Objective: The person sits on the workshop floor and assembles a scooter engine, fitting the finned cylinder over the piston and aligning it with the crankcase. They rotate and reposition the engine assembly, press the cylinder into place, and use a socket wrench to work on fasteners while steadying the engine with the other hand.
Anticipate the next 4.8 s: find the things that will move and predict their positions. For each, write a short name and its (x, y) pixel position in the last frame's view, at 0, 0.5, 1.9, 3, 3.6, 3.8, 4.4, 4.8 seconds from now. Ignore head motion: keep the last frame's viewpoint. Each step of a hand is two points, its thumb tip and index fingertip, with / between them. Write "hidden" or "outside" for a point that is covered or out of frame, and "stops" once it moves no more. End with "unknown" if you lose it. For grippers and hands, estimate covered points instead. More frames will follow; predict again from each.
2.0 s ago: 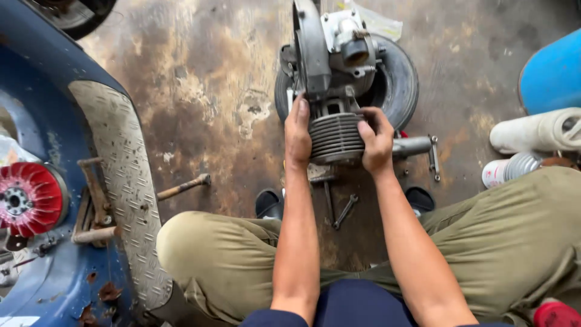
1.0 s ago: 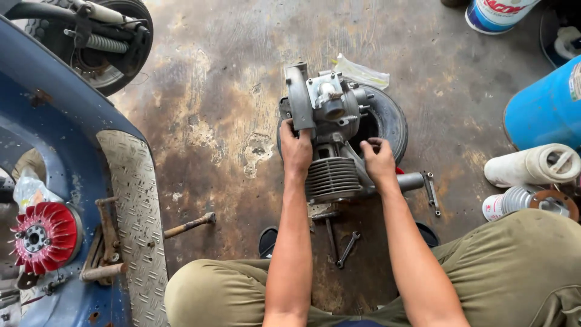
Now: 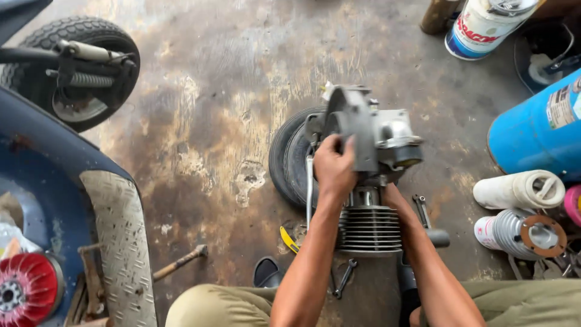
grey scooter engine with finned cylinder: (368, 163) (349, 168) (340, 188) (337, 172) (339, 181) (337, 186) (336, 178) (339, 175)
loose black rubber tyre: (322, 159) (322, 159) (318, 179) (317, 161) stops
left hand: (351, 138)/(350, 138) (317, 134)/(321, 149) (287, 167)/(266, 177) (303, 199)/(297, 192) (312, 227)/(305, 197) (317, 228)/(312, 199) (314, 234)/(315, 204) (309, 233)/(322, 219)
right hand: (353, 199)/(358, 193) (358, 205)/(364, 201) (356, 202)/(361, 200) (353, 197)/(360, 194) (382, 202)/(370, 181) (377, 212)/(363, 202) (379, 221)/(364, 212) (372, 216)/(364, 207)

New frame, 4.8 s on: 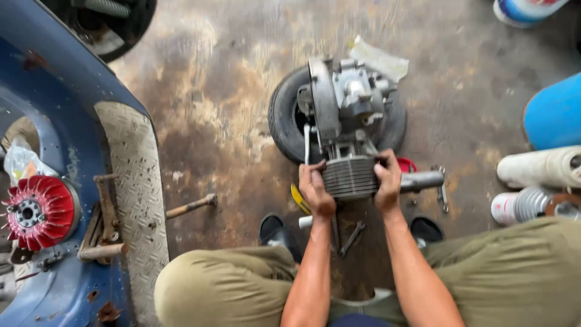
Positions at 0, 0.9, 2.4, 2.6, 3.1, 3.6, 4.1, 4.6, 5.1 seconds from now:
grey scooter engine with finned cylinder: (348, 125) (348, 114) (352, 112) (351, 121) (347, 123) (351, 109) (346, 108) (343, 105) (348, 103)
left hand: (312, 177)/(326, 167) (317, 158)/(319, 156) (329, 167)/(319, 137) (320, 164)/(320, 137) (300, 169)/(300, 162) (320, 163)/(332, 174) (322, 169)/(324, 165) (318, 170)/(318, 162) (324, 170)/(319, 162)
right hand: (375, 169)/(368, 161) (374, 160)/(370, 154) (377, 163)/(372, 157) (377, 165)/(372, 158) (396, 164)/(379, 158) (410, 149)/(388, 141) (416, 137)/(400, 147) (418, 131)/(411, 138) (425, 132)/(414, 135)

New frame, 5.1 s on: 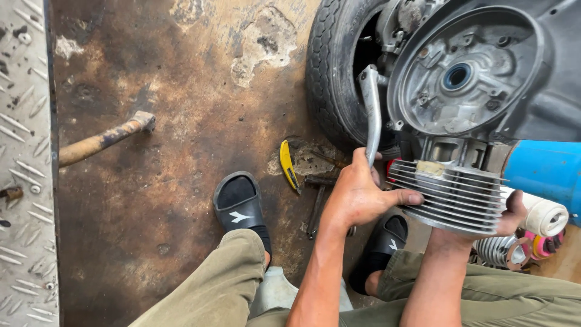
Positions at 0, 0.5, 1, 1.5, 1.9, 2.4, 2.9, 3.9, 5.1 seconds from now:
grey scooter engine with finned cylinder: (472, 109) (468, 108) (464, 106) (463, 103) (462, 105) (469, 101) (488, 110) (490, 127) (491, 127)
left hand: (417, 203)/(373, 160) (397, 198)/(370, 155) (392, 196)/(368, 154) (392, 197)/(365, 156) (393, 198)/(366, 156) (398, 166)/(360, 131) (482, 214)/(447, 124) (441, 184)/(438, 133) (434, 175)/(437, 147)
right hand: (520, 197)/(505, 192) (506, 199)/(482, 173) (503, 195)/(481, 174) (505, 196)/(475, 178) (506, 198)/(476, 179) (505, 196)/(473, 177) (494, 200)/(465, 179) (486, 198)/(461, 178) (479, 183)/(458, 162)

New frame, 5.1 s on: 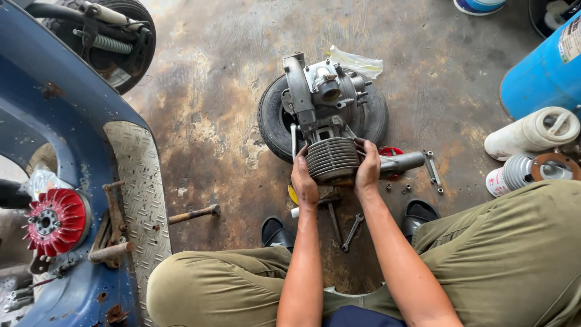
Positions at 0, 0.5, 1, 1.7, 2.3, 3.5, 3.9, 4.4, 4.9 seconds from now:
grey scooter engine with finned cylinder: (325, 116) (325, 120) (325, 127) (329, 130) (336, 131) (248, 129) (271, 142) (312, 122) (349, 122)
left hand: (301, 158)/(309, 144) (301, 162)/(309, 148) (289, 100)/(270, 88) (299, 82)/(298, 98) (313, 86)/(311, 97) (204, 78)/(203, 84) (225, 93)/(224, 102) (267, 82)/(264, 90) (336, 87)/(328, 93)
right hand: (365, 139)/(353, 137) (365, 146)/(353, 141) (376, 156)/(369, 150) (394, 158)/(396, 168) (399, 150)/(401, 162) (316, 118)/(318, 123) (336, 116)/(333, 124) (385, 105)/(381, 111) (408, 133)/(406, 137)

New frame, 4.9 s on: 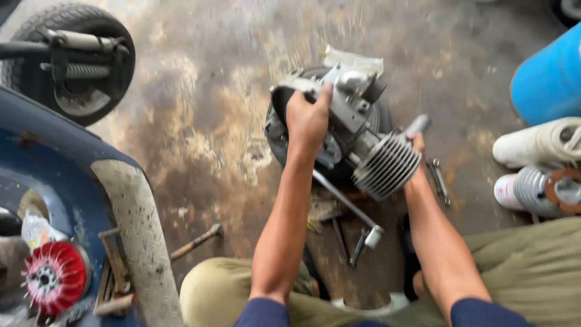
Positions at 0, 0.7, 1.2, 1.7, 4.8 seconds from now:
grey scooter engine with finned cylinder: (345, 129) (340, 117) (332, 127) (323, 130) (323, 108)
left hand: (332, 96)/(324, 102) (264, 96)/(267, 101) (255, 100)/(262, 107) (261, 97)/(265, 106) (305, 154)/(290, 134)
right hand: (402, 138)/(401, 141) (416, 73)/(445, 81) (398, 79)/(416, 55) (350, 111)/(339, 103) unknown

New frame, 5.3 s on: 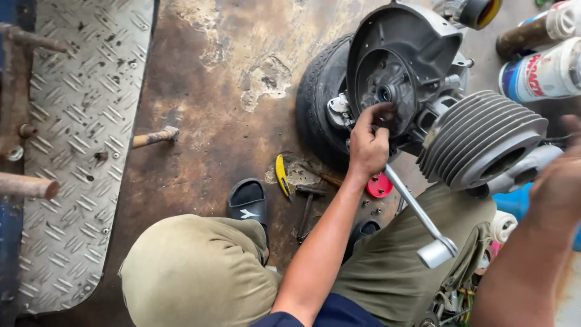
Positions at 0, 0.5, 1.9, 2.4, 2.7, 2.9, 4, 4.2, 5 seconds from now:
grey scooter engine with finned cylinder: (431, 104) (440, 100) (437, 125) (439, 125) (422, 121) (448, 122) (470, 125) (463, 133) (471, 132)
left hand: (381, 132)/(390, 106) (386, 122)/(395, 102) (407, 16)/(400, 35) (407, 12)/(403, 23) (402, 6)/(398, 12) (408, 10)/outside (572, 133)/(556, 115) (578, 130)/(556, 130) outside/(576, 136)
right hand: outside/(568, 121) (470, 155)/(549, 105) outside (551, 169)/outside outside outside outside outside outside

